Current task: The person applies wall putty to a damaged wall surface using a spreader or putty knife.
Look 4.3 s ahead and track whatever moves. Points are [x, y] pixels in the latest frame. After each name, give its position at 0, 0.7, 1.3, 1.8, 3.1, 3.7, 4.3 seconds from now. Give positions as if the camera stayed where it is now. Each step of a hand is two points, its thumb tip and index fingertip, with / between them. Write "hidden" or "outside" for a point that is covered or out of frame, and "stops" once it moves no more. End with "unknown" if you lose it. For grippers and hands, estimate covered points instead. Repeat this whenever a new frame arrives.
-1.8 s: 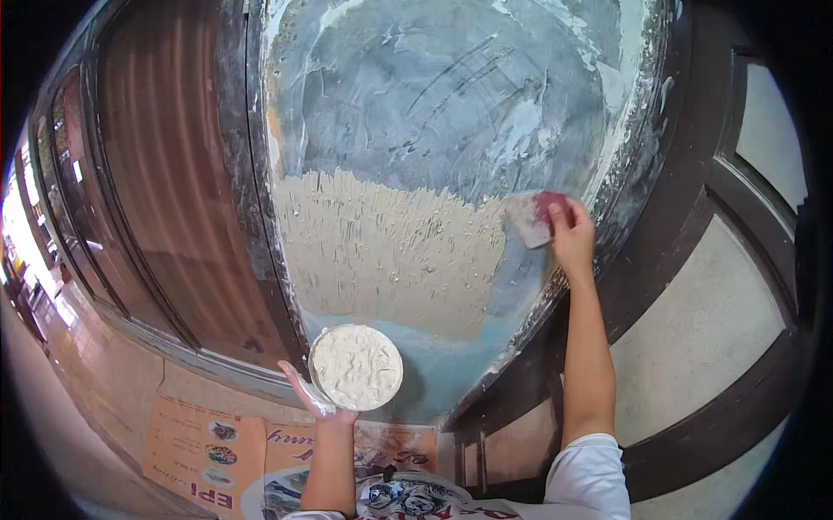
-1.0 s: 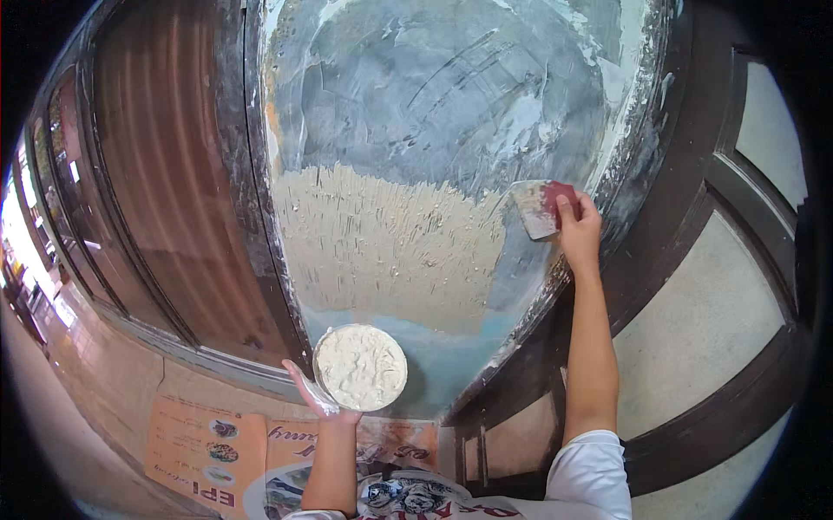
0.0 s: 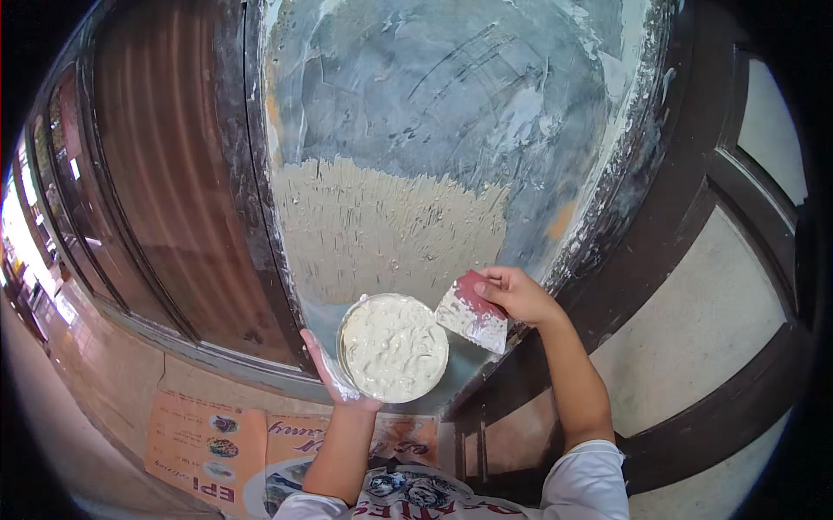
round tub of white putty: [393, 348] [388, 339] [392, 335] [395, 323] [374, 323] [353, 340] [367, 338]
red putty spreader: [472, 311] [465, 305] [458, 306] [489, 266] [533, 201] [534, 203] [523, 215]
left hand: [299, 332]/[365, 299] [291, 323]/[360, 290] [294, 317]/[366, 286] [301, 303]/[371, 273] [285, 311]/[344, 278] [262, 334]/[324, 297] [276, 330]/[335, 295]
right hand: [476, 285]/[468, 282] [497, 311]/[486, 300] [475, 334]/[460, 321] [513, 271]/[513, 258] [550, 187]/[554, 183] [552, 188]/[554, 185] [536, 203]/[540, 195]

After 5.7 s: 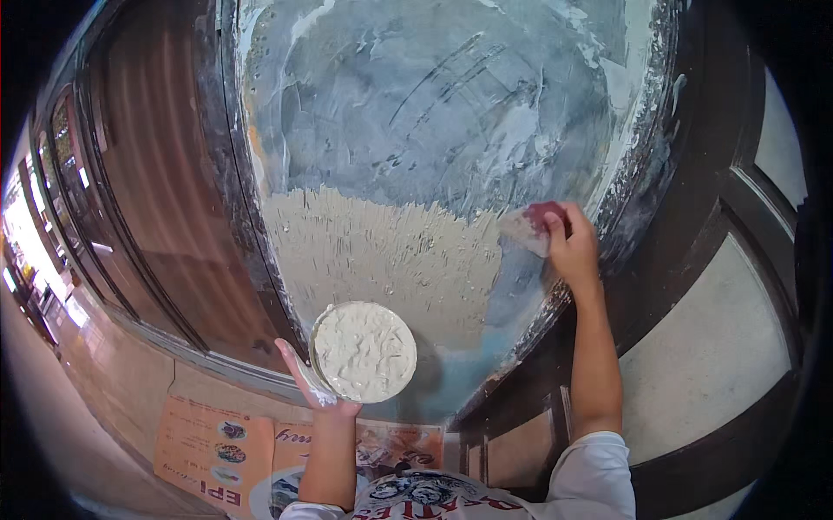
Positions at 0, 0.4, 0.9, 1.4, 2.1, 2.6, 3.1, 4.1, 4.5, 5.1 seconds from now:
round tub of white putty: [363, 352] [368, 354] [392, 350] [391, 353] [390, 356] [387, 346] [386, 337] [384, 320] [374, 326] [371, 318]
red putty spreader: [532, 226] [524, 239] [473, 324] [491, 286] [473, 345] [460, 345] [415, 325] [507, 262] [541, 225] [531, 231]
left hand: [273, 345]/[334, 309] [278, 344]/[339, 310] [294, 336]/[359, 302] [287, 341]/[358, 302] [284, 347]/[359, 301] [288, 333]/[356, 292] unknown
right hand: [549, 212]/[553, 209] [540, 226]/[544, 221] [476, 296]/[464, 294] [513, 281]/[510, 270] [492, 381]/[476, 372] [479, 384]/[460, 378] [454, 359]/[423, 350] [526, 263]/[532, 249] [554, 211]/[566, 206] [541, 221]/[553, 213]

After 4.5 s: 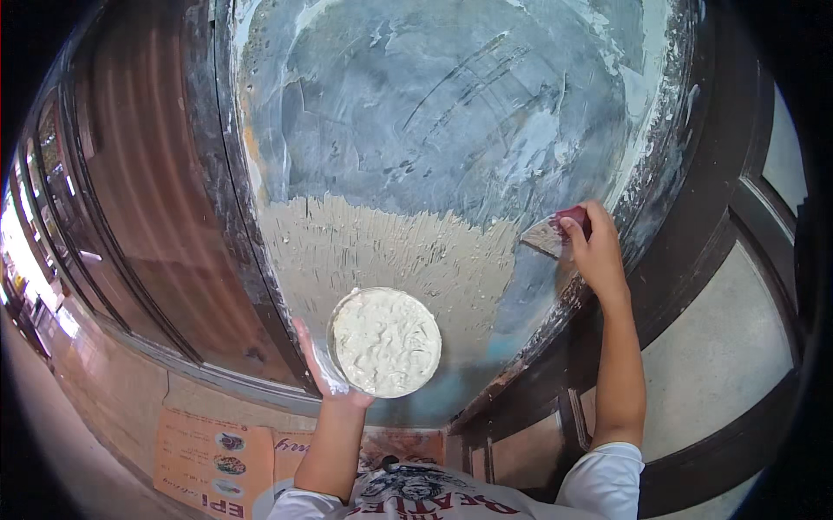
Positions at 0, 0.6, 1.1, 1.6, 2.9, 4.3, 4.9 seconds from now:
round tub of white putty: [385, 342] [382, 333] [385, 333] [382, 335] [375, 341] [359, 337] [365, 344]
red putty spreader: [553, 231] [543, 238] [547, 228] [550, 225] [554, 228] [547, 247] [569, 223]
left hand: [294, 319]/[359, 290] [287, 318]/[348, 283] [292, 314]/[350, 280] [291, 316]/[352, 285] [282, 325]/[341, 294] [268, 322]/[329, 290] [272, 329]/[334, 295]
right hand: [566, 217]/[577, 212] [554, 228]/[564, 219] [560, 218]/[569, 210] [561, 216]/[571, 209] [565, 216]/[572, 210] [559, 231]/[566, 227] [581, 210]/[586, 207]

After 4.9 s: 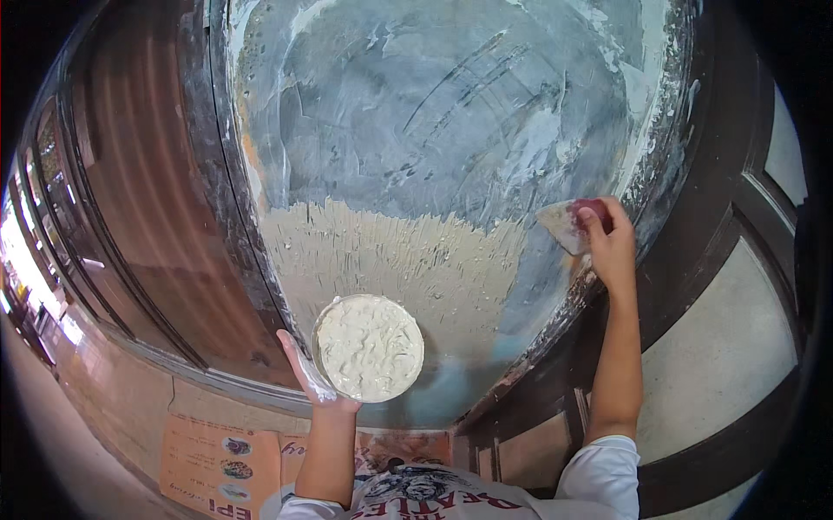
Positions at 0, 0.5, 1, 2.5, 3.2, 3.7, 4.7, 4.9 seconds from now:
round tub of white putty: [368, 348] [395, 359] [397, 368] [392, 381] [381, 400] [375, 394] [361, 384] [358, 386]
red putty spreader: [571, 222] [474, 357] [482, 353] [472, 342] [435, 349] [544, 302] [556, 237] [547, 251]
left hand: [275, 336]/[336, 301] [304, 341]/[367, 311] [301, 357]/[363, 324] [287, 384]/[353, 334] [279, 396]/[346, 353] [283, 382]/[350, 348] [270, 377]/[330, 341] [269, 379]/[329, 345]
right hand: [583, 210]/[588, 206] [478, 328]/[466, 325] [499, 332]/[487, 327] [479, 387]/[462, 372] [449, 387]/[431, 376] [564, 302]/[568, 293] [566, 226]/[576, 219] [558, 237]/[568, 229]

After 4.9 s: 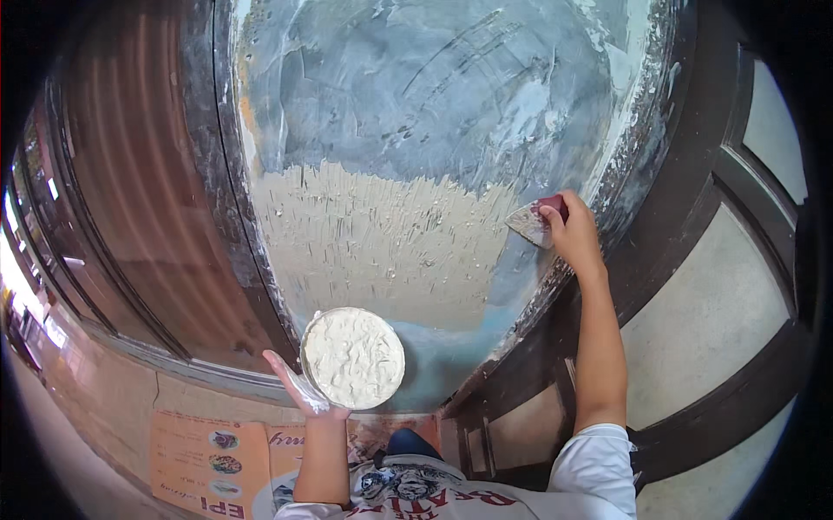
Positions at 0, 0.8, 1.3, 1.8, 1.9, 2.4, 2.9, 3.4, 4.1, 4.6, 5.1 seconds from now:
round tub of white putty: [353, 359] [348, 362] [340, 370] [351, 368] [353, 366] [351, 372] [352, 373] [346, 374] [358, 377] [367, 383] [375, 387]
red putty spreader: [535, 220] [537, 219] [540, 215] [555, 192] [542, 213] [438, 363] [437, 362] [420, 334] stops
left hand: [260, 355]/[321, 317] [256, 359]/[317, 321] [251, 369]/[310, 330] [263, 365]/[324, 328] [271, 365]/[325, 331] [266, 374]/[325, 336] [264, 376]/[326, 340] [258, 386]/[319, 339] [266, 385]/[332, 340] [273, 385]/[340, 343] [280, 387]/[347, 344]
right hand: [546, 205]/[555, 199] [549, 206]/[558, 197] [550, 203]/[559, 197] [565, 178]/[573, 176] [554, 191]/[558, 190] [435, 336]/[425, 337] [442, 335]/[437, 332] [445, 365]/[418, 352] [435, 372]/[415, 358] stops

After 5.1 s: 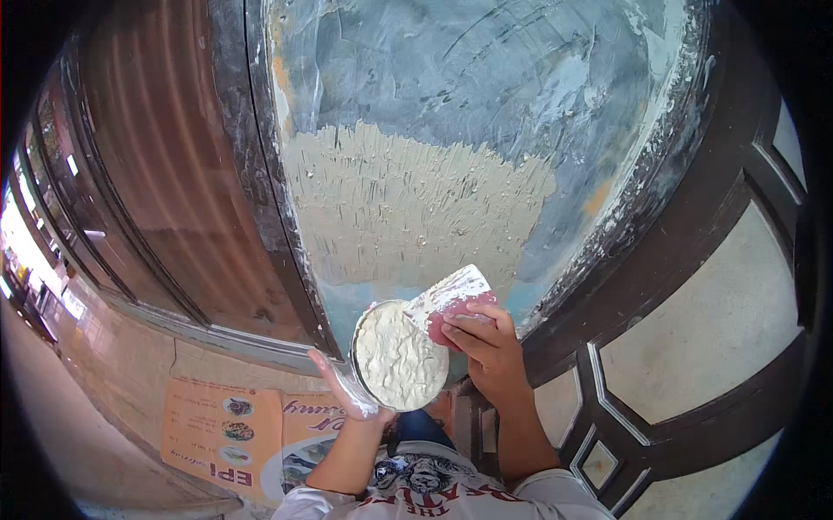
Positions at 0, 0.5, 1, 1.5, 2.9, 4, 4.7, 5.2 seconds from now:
round tub of white putty: [400, 355] [405, 356] [410, 352] [393, 339] [381, 340] [379, 347] [415, 322] [408, 295]
red putty spreader: [449, 302] [444, 300] [484, 304] [574, 221] [571, 210] [582, 195] [524, 293] [529, 249]
left hand: [302, 351]/[374, 309] [309, 349]/[380, 309] [319, 333]/[388, 305] [302, 325]/[369, 294] [295, 328]/[358, 300] [292, 335]/[357, 304] [315, 299]/[390, 272] [301, 268]/[375, 234]
right hand: [463, 341]/[444, 328] [458, 339]/[439, 326] [509, 311]/[510, 301] [588, 214]/[597, 206] [586, 199]/[593, 192] [595, 184]/[602, 180] [519, 274]/[520, 269] [552, 281]/[540, 263]

